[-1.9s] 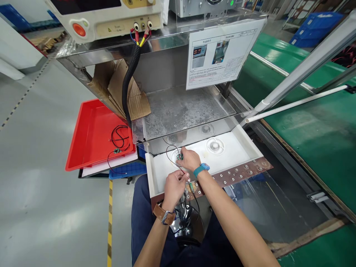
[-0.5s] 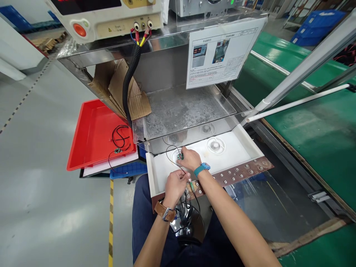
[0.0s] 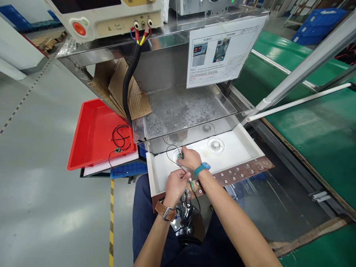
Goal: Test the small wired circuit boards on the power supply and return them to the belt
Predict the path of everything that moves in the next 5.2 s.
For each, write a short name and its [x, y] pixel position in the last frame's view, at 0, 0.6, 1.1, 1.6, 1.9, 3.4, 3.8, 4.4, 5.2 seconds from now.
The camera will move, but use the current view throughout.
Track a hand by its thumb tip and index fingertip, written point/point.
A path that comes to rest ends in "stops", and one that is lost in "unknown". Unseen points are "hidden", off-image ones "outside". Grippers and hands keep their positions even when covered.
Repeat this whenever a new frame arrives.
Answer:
small round wired circuit board: [181, 155] [181, 155] [181, 155] [180, 155] [179, 155] outside stops
small round wired circuit board: hidden hidden hidden hidden hidden outside outside [186, 154] [179, 159]
right hand: [180, 159]/[182, 153] [180, 159]/[182, 153] [180, 159]/[182, 153] [180, 159]/[182, 153] [180, 160]/[182, 153] outside outside [185, 159]/[183, 153] [178, 162]/[180, 155]

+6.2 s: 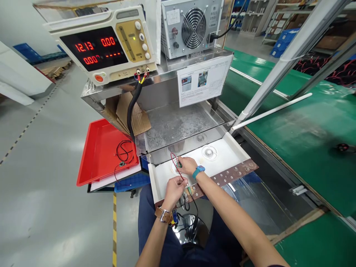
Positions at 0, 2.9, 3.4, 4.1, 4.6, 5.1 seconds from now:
small round wired circuit board: [179, 164] [355, 149] stops
small round wired circuit board: hidden outside [187, 165] [176, 165] [177, 167] [178, 164]
right hand: [177, 169]/[179, 162] outside [182, 172]/[183, 164] [176, 169]/[179, 163] stops

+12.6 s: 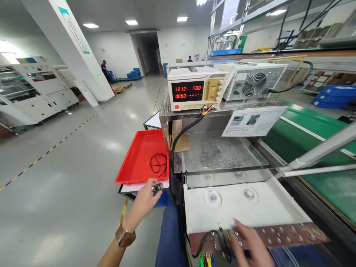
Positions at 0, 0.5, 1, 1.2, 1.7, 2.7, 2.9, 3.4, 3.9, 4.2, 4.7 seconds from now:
small round wired circuit board: [157, 188] [198, 242] [222, 196] [218, 194] [220, 198] [222, 198] [222, 198] [222, 198] [222, 198] [222, 197] [217, 195]
left hand: [160, 190]/[159, 182] [195, 255]/[199, 221] [201, 243]/[198, 256] [207, 246]/[208, 263] [238, 244]/[250, 258] [265, 249]/[262, 261] [269, 248]/[265, 261] [273, 251]/[269, 266] [274, 251]/[267, 266] [260, 241]/[254, 249] [232, 218]/[230, 226]
right hand: [223, 237]/[221, 216] [205, 253]/[196, 220] [218, 202]/[217, 194] [213, 199]/[214, 192] stops

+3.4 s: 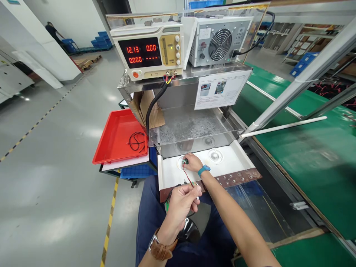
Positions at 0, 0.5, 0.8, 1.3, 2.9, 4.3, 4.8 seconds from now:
left hand: [201, 185]/[201, 196] [202, 185]/[200, 197] [195, 182]/[195, 189] [192, 174]/[190, 180] [198, 175]/[191, 180] stops

